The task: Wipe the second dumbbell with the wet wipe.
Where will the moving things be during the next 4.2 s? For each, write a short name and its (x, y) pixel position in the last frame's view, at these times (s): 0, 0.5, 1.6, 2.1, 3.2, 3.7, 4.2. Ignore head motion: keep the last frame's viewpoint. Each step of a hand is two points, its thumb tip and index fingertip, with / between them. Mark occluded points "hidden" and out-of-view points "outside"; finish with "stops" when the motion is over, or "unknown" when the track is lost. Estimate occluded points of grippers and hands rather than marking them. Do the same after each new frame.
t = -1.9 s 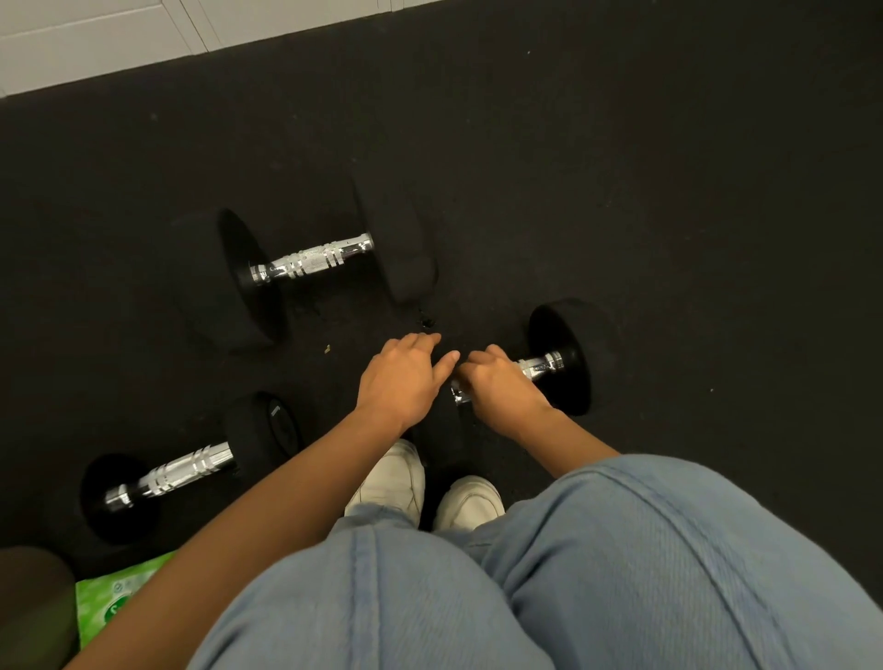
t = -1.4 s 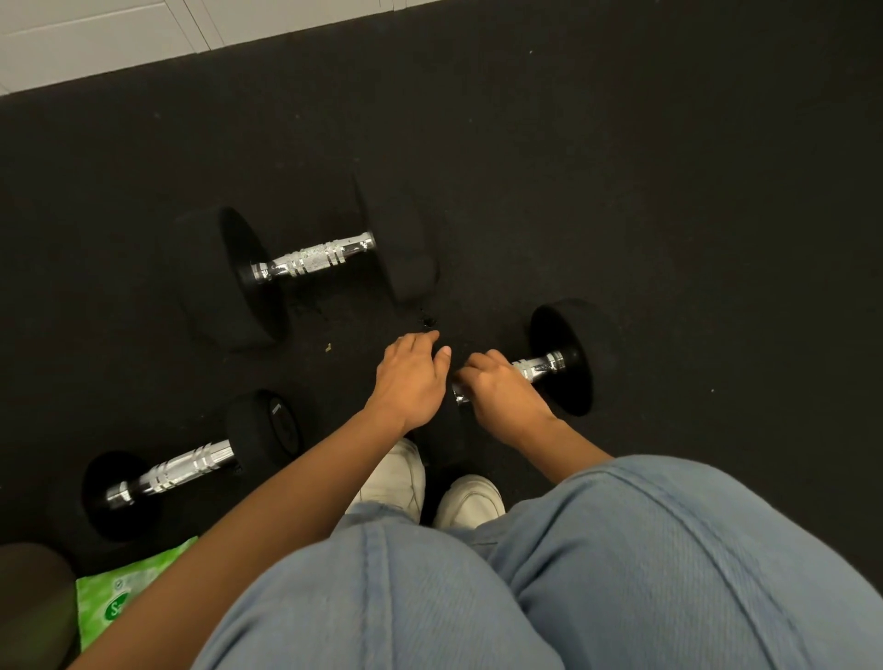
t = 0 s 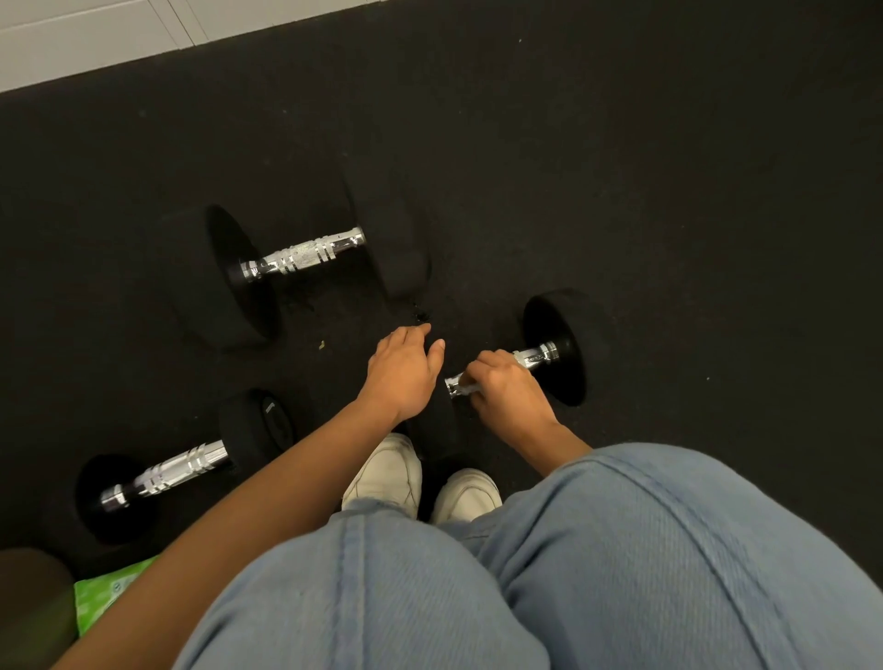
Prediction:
left hand: (439, 340)/(425, 320) (438, 341)/(426, 320) (439, 340)/(426, 319) (439, 340)/(426, 319) (479, 363)/(476, 337) (467, 371)/(466, 363) (491, 368)/(499, 349)
right hand: (469, 386)/(460, 374) (453, 386)/(436, 365) (468, 369)/(450, 356) (460, 371)/(447, 359) (533, 307)/(525, 285) (555, 316)/(562, 289) (555, 316)/(564, 291)

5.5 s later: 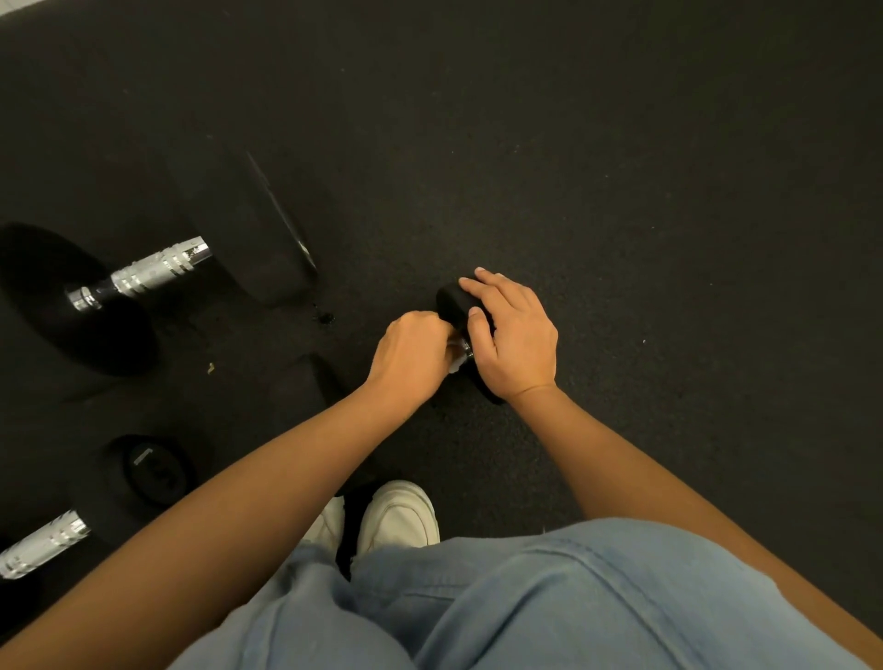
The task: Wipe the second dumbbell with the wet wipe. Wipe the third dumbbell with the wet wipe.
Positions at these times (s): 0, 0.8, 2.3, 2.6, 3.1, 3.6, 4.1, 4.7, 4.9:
white wet wipe: (455, 358) (449, 359) (447, 357) (432, 352) (292, 336) (21, 337) (74, 293) (86, 280) (95, 280)
left hand: (454, 341)/(453, 325) (452, 353)/(446, 335) (447, 339)/(439, 331) (434, 339)/(432, 327) (289, 318)/(287, 290) outside outside outside outside
right hand: (476, 304)/(465, 277) (474, 304)/(465, 276) (467, 305)/(463, 283) (468, 302)/(464, 282) (358, 302)/(349, 272) outside (53, 303)/(48, 269) (92, 275)/(71, 265) (102, 276)/(80, 267)

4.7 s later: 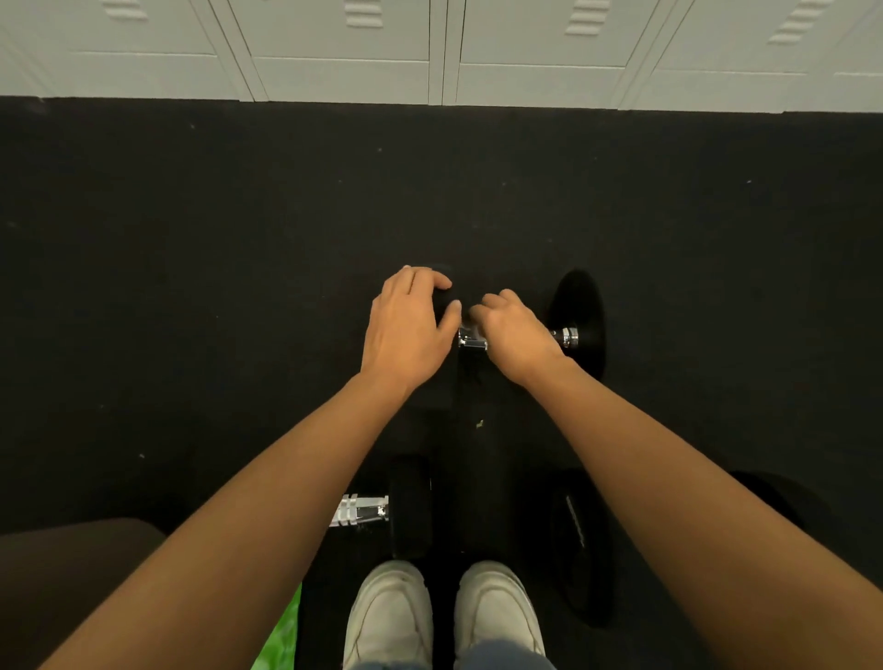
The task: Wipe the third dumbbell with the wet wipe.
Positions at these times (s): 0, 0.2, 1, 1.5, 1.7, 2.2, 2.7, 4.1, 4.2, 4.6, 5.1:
white wet wipe: (476, 329) (478, 331) (478, 333) (476, 333) (485, 334) (480, 345) (477, 338) (473, 333) (477, 336) (473, 339) (478, 347)
right hand: (487, 330)/(469, 312) (490, 332)/(472, 315) (490, 337)/(470, 318) (491, 345)/(467, 325) (508, 355)/(477, 329) (501, 359)/(474, 343) (493, 357)/(468, 336) (479, 338)/(471, 322) (485, 342)/(473, 323) (483, 348)/(466, 331) (492, 359)/(471, 340)

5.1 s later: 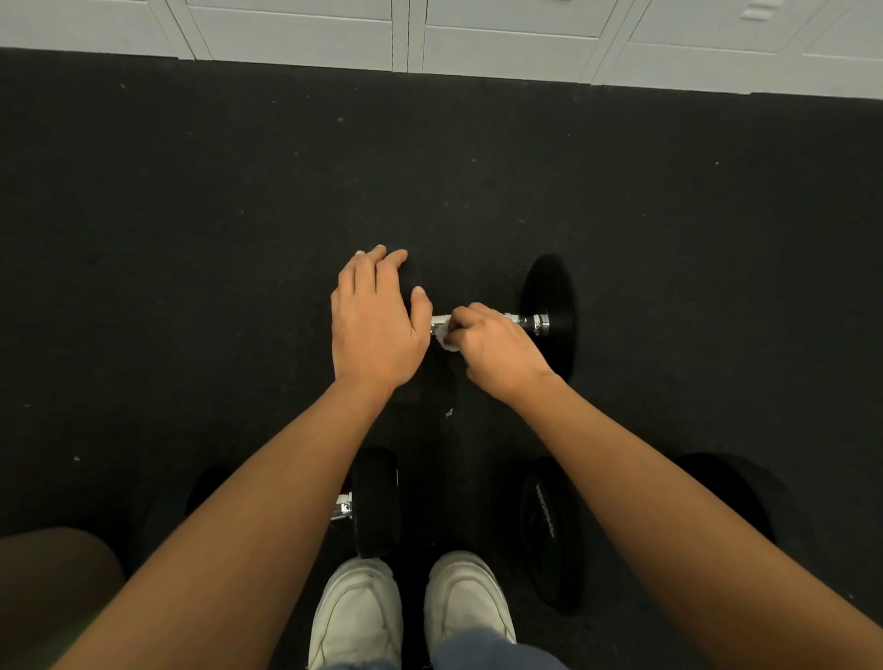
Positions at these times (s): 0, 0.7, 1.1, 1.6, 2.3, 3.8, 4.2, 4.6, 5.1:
white wet wipe: (446, 334) (462, 310) (454, 278) (464, 312) hidden hidden (498, 335) (495, 339) hidden
left hand: (414, 286)/(396, 251) (419, 287)/(402, 248) (453, 269)/(437, 239) (453, 311)/(463, 292) (458, 318)/(459, 309) (476, 338)/(481, 319) (490, 338)/(497, 319) (490, 342)/(492, 325) (471, 324)/(472, 305)
right hand: (460, 347)/(439, 328) (469, 305)/(459, 283) (453, 277)/(454, 248) (570, 283)/(580, 239) (566, 284)/(581, 247) stops

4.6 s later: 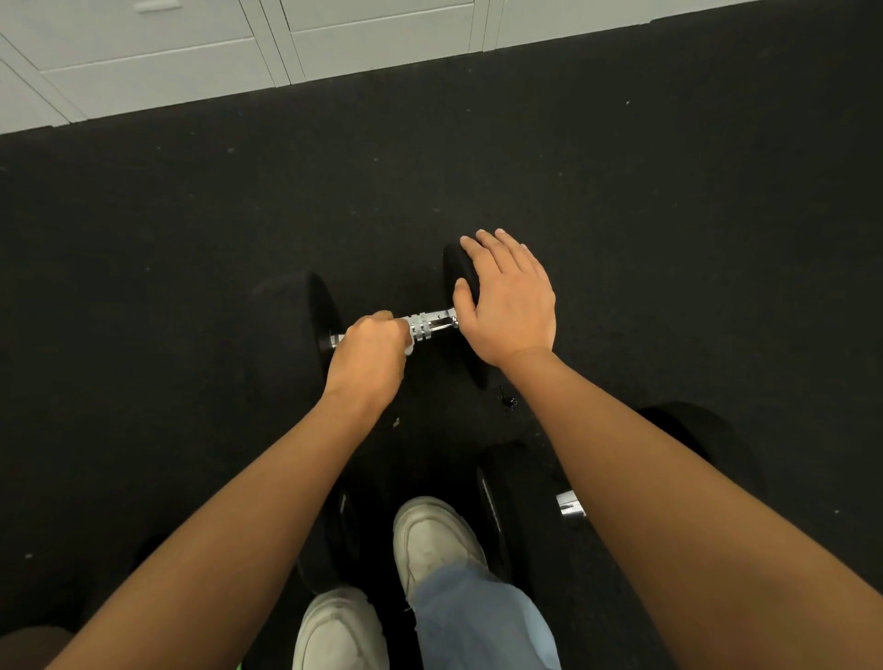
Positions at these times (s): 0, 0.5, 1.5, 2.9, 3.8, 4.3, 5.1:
white wet wipe: (410, 343) hidden hidden hidden (426, 329) (421, 325) (410, 320)
left hand: (404, 347)/(405, 329) (379, 334)/(380, 314) (378, 336)/(386, 312) (398, 332)/(407, 304) (420, 335)/(429, 313) (412, 330)/(422, 306) (403, 317)/(409, 296)
right hand: (462, 274)/(470, 234) (462, 275)/(470, 233) (463, 284)/(473, 244) stops

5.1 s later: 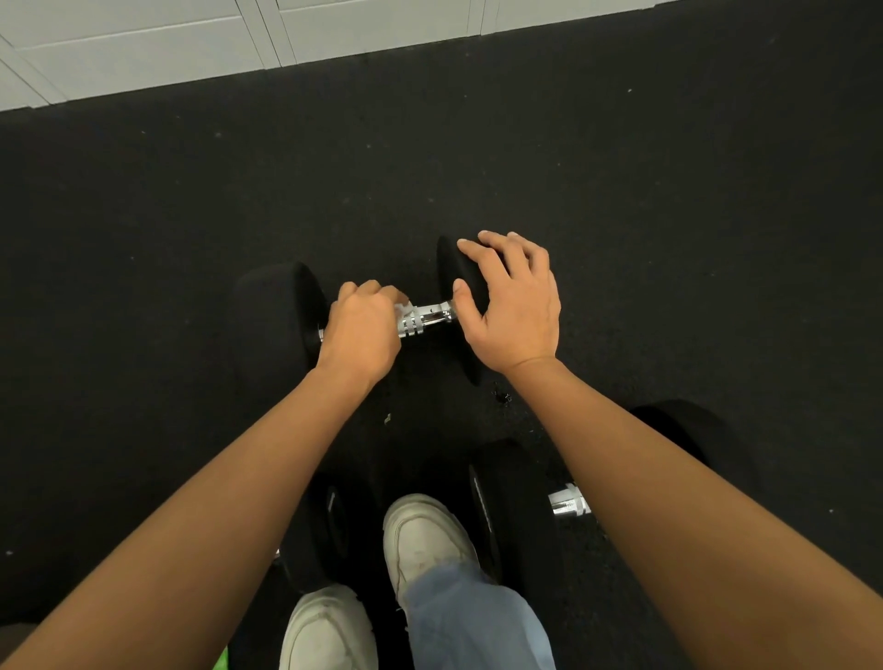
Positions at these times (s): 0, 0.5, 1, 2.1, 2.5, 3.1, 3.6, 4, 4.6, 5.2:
white wet wipe: (402, 314) (404, 314) (406, 313) (416, 325) (417, 317) (417, 311) (437, 308) (438, 308) (436, 306) (429, 307)
left hand: (394, 311)/(401, 289) (395, 319)/(402, 288) (394, 324)/(402, 290) (406, 334)/(418, 311) (412, 327)/(419, 303) (411, 312)/(415, 295) (429, 317)/(437, 300) (435, 303)/(441, 286) (432, 306)/(436, 293) (413, 337)/(423, 315)
right hand: (459, 279)/(468, 240) (460, 280)/(475, 245) (460, 279)/(475, 248) (460, 278)/(475, 249) (462, 275)/(475, 248) (482, 269)/(492, 242) stops

